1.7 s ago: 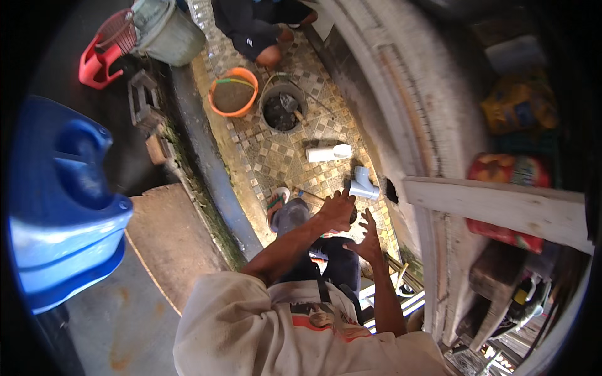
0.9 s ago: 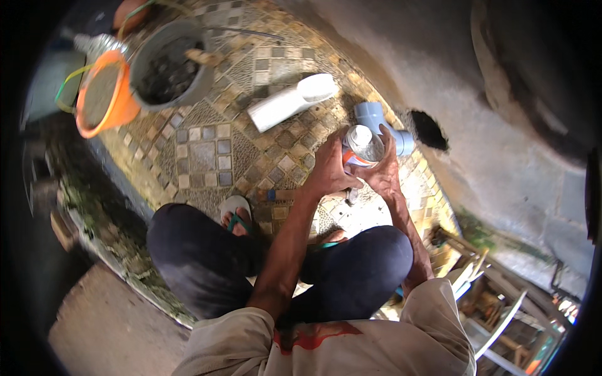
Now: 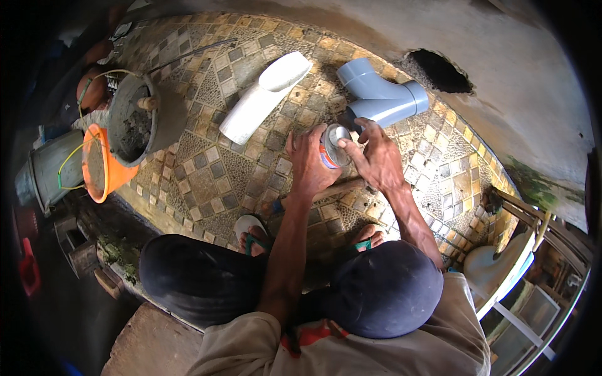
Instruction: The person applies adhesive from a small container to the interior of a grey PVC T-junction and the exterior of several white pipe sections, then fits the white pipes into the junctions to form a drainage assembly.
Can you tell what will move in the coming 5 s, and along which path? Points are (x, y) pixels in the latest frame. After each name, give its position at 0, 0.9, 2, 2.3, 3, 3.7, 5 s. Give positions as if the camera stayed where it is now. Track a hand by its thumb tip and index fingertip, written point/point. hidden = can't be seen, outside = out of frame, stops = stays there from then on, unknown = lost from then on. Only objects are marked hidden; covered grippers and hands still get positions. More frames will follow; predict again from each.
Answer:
adhesive can with orange label: (333, 151) (336, 143) (352, 155) (335, 166) (320, 182) (309, 169) (320, 150)
white cap with applicator brush: (338, 134) hidden hidden hidden hidden (329, 162) (335, 135)
left hand: (339, 161)/(324, 125) (340, 143)/(322, 113) (323, 140)/(330, 120) (325, 126)/(352, 129) (323, 140)/(337, 147) (302, 138)/(318, 145) (312, 149)/(304, 138)
right hand: (342, 143)/(361, 122) (369, 104)/(372, 119) (389, 100)/(392, 114) (364, 162)/(367, 158) (346, 185)/(351, 184) (349, 170)/(329, 169) (344, 143)/(327, 124)

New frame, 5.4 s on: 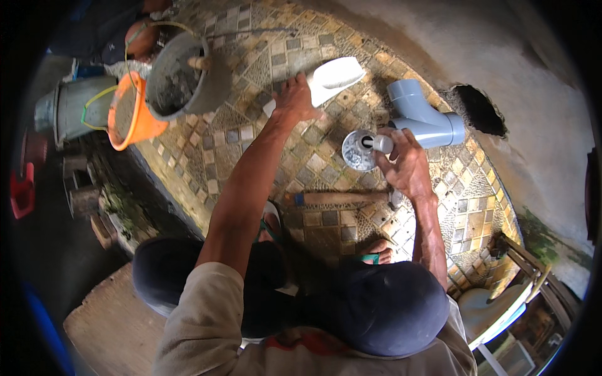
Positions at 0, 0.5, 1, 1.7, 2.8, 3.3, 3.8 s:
adhesive can with orange label: (360, 151) (360, 151) (360, 151) (360, 151) (377, 146) (392, 155) (379, 147)
white cap with applicator brush: (382, 144) (397, 153) (389, 154) (402, 141) (394, 143) (411, 167) (400, 148)
white PVC pipe section with slanted end: (318, 86) (291, 69) (337, 89) (305, 72) (304, 74) (314, 84) (324, 85)
left hand: (320, 113)/(300, 77) (302, 70)/(301, 71) (338, 94)/(342, 91) (300, 78)/(310, 71) (296, 72)/(310, 70) (303, 86)/(322, 77) (313, 87)/(329, 82)
right hand: (383, 153)/(384, 133) (393, 160)/(399, 149) (387, 161)/(385, 144) (401, 148)/(409, 129) (384, 141)/(405, 146) (413, 163)/(416, 173) (395, 146)/(408, 145)

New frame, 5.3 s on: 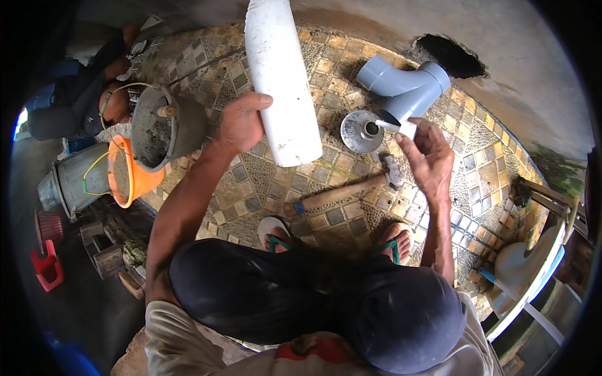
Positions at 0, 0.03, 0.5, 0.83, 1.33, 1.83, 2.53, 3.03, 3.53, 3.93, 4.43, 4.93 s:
adhesive can with orange label: (361, 132) (361, 132) (361, 132) (361, 132) (361, 132) (347, 153) (370, 178) (384, 171) stops
white cap with applicator brush: (406, 130) (405, 129) (372, 128) (370, 136) (367, 150) (364, 164) (379, 187) (412, 200) (411, 197) (398, 198) (365, 197) (426, 200)
white PVC pipe section with slanted end: (282, 83) (278, 85) (274, 102) (277, 107) (274, 109) (307, 113) (344, 136) (337, 134) (338, 129) (336, 122) (310, 98) (337, 121)
left hand: (263, 100)/(287, 84) (261, 103)/(284, 87) (265, 127)/(283, 111) (271, 131)/(282, 104) (267, 126)/(282, 117) (295, 115)/(317, 111) (329, 147)/(348, 145) (320, 142)/(341, 140) (321, 138)/(340, 137) (317, 131)/(342, 127) (290, 115)/(314, 100) (314, 134)/(348, 120)
right hand: (395, 139)/(407, 121) (398, 139)/(410, 118) (381, 135)/(366, 117) (389, 145)/(364, 121) (346, 159)/(351, 123) (368, 172)/(356, 155) (382, 196)/(379, 186) (410, 206)/(415, 192) (416, 200)/(414, 190) (403, 200)/(400, 185) (365, 203)/(373, 181) (421, 206)/(431, 195)

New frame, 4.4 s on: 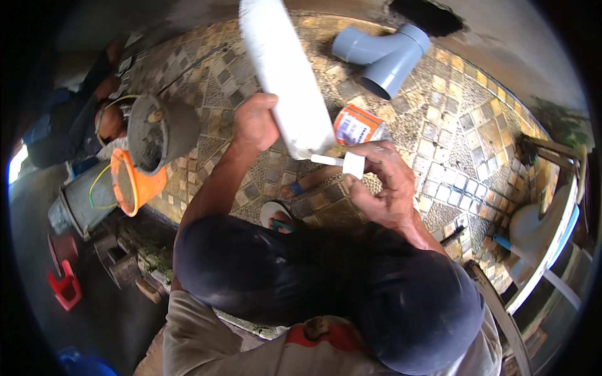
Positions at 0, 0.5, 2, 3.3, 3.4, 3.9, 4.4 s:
white cap with applicator brush: (352, 164) (425, 165) (382, 146) (384, 161) (376, 156) (370, 152) (378, 147)
white PVC pipe section with slanted end: (286, 77) (314, 94) (323, 129) (315, 96) (314, 96) (301, 93) (298, 103)
left hand: (267, 97)/(292, 79) (289, 110)/(328, 92) (301, 146)/(322, 133) (295, 96)/(320, 92) (298, 90)/(322, 87) (276, 80)/(312, 76) (265, 75)/(315, 76)
right hand: (353, 172)/(357, 147) (420, 171)/(429, 160) (387, 158)/(382, 141) (392, 166)/(388, 147) (383, 162)/(379, 144) (373, 159)/(371, 139) (378, 154)/(378, 134)

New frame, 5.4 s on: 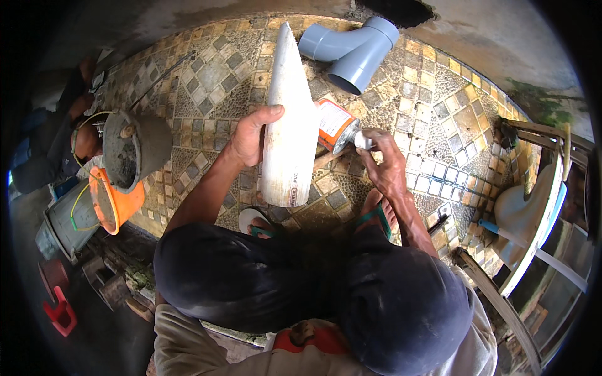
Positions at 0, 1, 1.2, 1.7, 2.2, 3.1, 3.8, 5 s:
white cap with applicator brush: (364, 140) (359, 143) (333, 156) (343, 138) (413, 156) (371, 140) (366, 134) (395, 138)
white PVC pipe section with slanted end: (290, 120) (251, 107) (247, 104) (237, 104) (246, 105) (241, 105) (226, 104) (284, 167)
left hand: (278, 106)/(310, 107) (230, 85)/(267, 77) (229, 85)/(258, 73) (208, 83)/(251, 68) (213, 81)/(241, 71) (207, 78)/(264, 67) (212, 73)/(253, 65) (282, 146)/(257, 149)
right hand: (363, 148)/(366, 134) (356, 151)/(358, 132) (335, 166)/(336, 142) (342, 149)/(347, 127) (409, 159)/(415, 147) (373, 149)/(376, 133) (373, 138)/(370, 122) (400, 141)/(398, 129)

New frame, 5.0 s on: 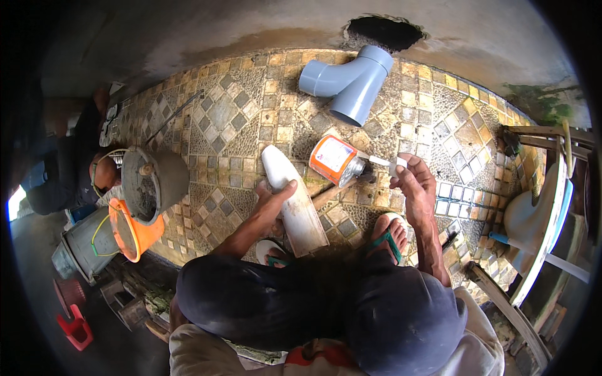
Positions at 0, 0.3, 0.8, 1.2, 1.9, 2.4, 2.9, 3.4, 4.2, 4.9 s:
white cap with applicator brush: (397, 166) (402, 163) (418, 162) (432, 171) (407, 185) (383, 175) (380, 175) (374, 174) (365, 172) (365, 172)
grey PVC T-junction: (351, 82) (351, 82) (360, 81) (345, 82) (248, 95) (248, 116) (247, 114) (311, 137) (382, 88) (275, 100)
left hand: (292, 181)/(270, 183) (280, 172)/(271, 182) (369, 94)/(342, 59) (367, 105)/(365, 60) (260, 59)/(259, 67) (235, 77)/(247, 85) (268, 98)/(256, 85) (322, 174)/(351, 120) (347, 123)/(332, 120) (251, 102)/(273, 86)
right hand: (402, 168)/(399, 157) (406, 164)/(404, 154) (424, 165)/(422, 155) (437, 175)/(436, 164) (406, 192)/(414, 174) (383, 186)/(391, 170) (377, 182)/(384, 167) (386, 176)/(401, 130) (415, 114)/(421, 94) (365, 185)/(382, 143)

